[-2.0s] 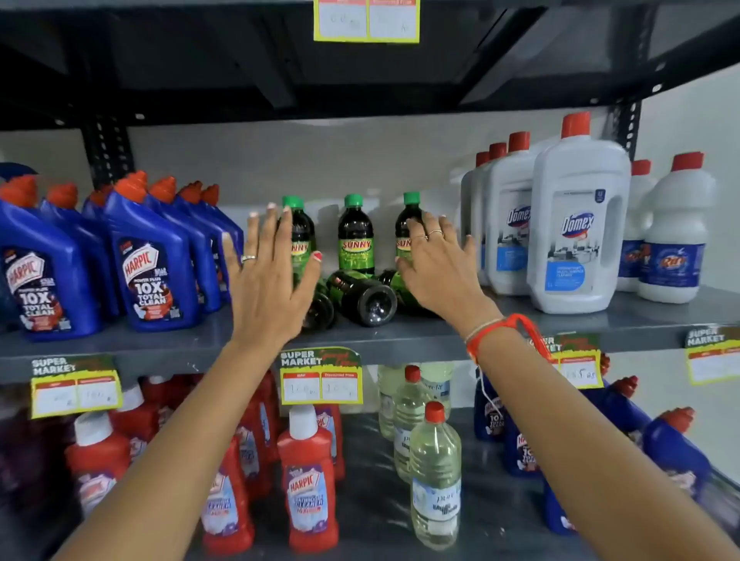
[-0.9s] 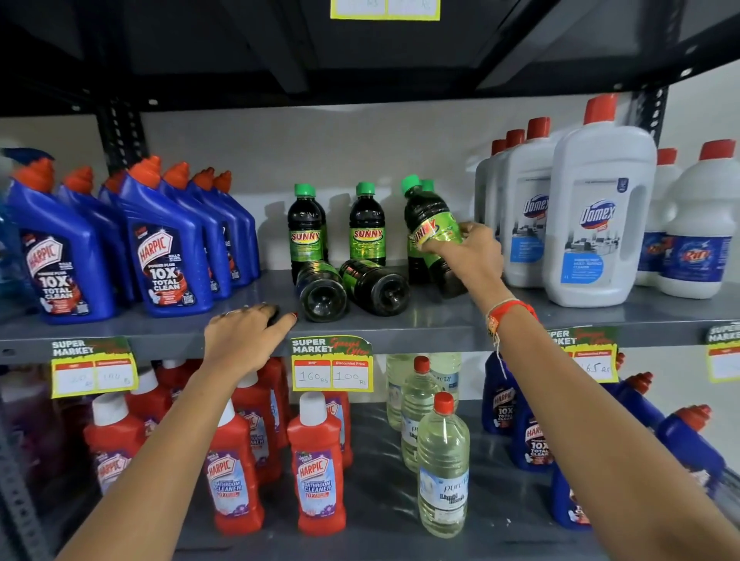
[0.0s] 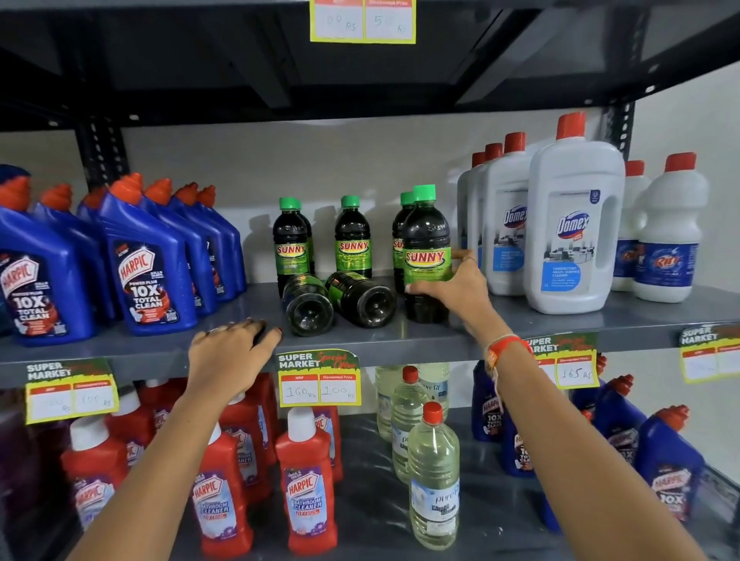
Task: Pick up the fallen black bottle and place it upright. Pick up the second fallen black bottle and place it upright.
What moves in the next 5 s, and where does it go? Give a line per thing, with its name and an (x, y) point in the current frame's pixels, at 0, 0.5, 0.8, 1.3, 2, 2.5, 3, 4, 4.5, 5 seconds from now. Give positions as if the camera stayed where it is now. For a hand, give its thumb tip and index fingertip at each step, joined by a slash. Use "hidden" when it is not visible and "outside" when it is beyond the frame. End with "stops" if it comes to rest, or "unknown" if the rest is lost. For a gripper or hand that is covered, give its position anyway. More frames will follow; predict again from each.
black Sunny bottle with green cap: (361, 297) (361, 297) (361, 297) (361, 297) (358, 279) (355, 257) (360, 260) (353, 258) (350, 259) (344, 259)
left hand: (277, 328)/(263, 328) (275, 326)/(264, 331) (274, 328)/(263, 331) (273, 343)/(255, 322) (272, 343)/(257, 325) (273, 342)/(254, 330) (272, 341)/(256, 326) (272, 340)/(255, 332) (271, 338)/(255, 328) (260, 345)/(247, 320)
right hand: (406, 286)/(449, 257) (420, 291)/(437, 266) (416, 293)/(440, 264) (345, 278)/(358, 239) (335, 272)/(362, 257) (332, 276)/(375, 239) (318, 279)/(395, 236) (333, 272)/(394, 242) (330, 272)/(370, 251) (295, 259)/(318, 211)

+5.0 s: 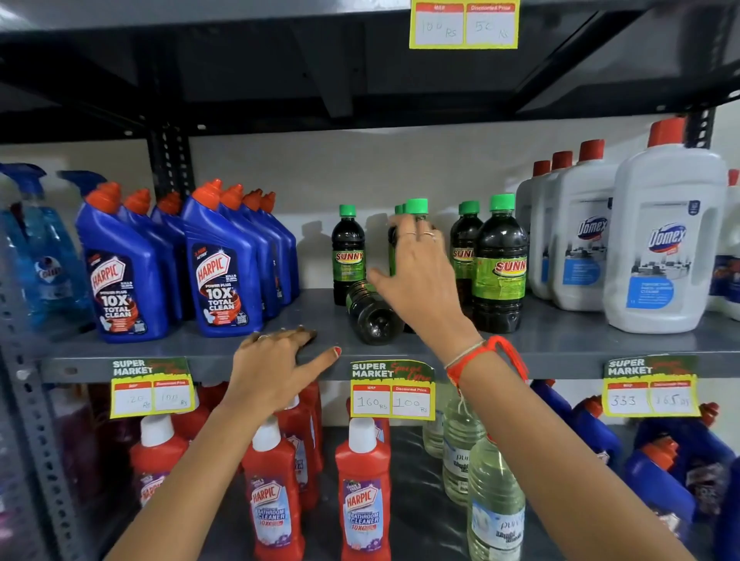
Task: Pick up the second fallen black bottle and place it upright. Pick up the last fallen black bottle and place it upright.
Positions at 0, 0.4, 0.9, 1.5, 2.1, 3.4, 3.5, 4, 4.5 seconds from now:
black Sunny bottle with green cap: (371, 312) (354, 288) (332, 257) (336, 270) (342, 267) stops
left hand: (339, 352)/(316, 326) (329, 349)/(305, 339) (327, 351)/(305, 338) (327, 352)/(305, 344) (326, 351)/(305, 339) stops
right hand: (372, 267)/(396, 218) (358, 297)/(363, 291) (316, 265)/(351, 237) (305, 296)/(366, 255) (316, 303)/(371, 265) (323, 303)/(359, 280) (323, 302)/(362, 278) (402, 306)/(462, 267) (397, 302)/(433, 279)

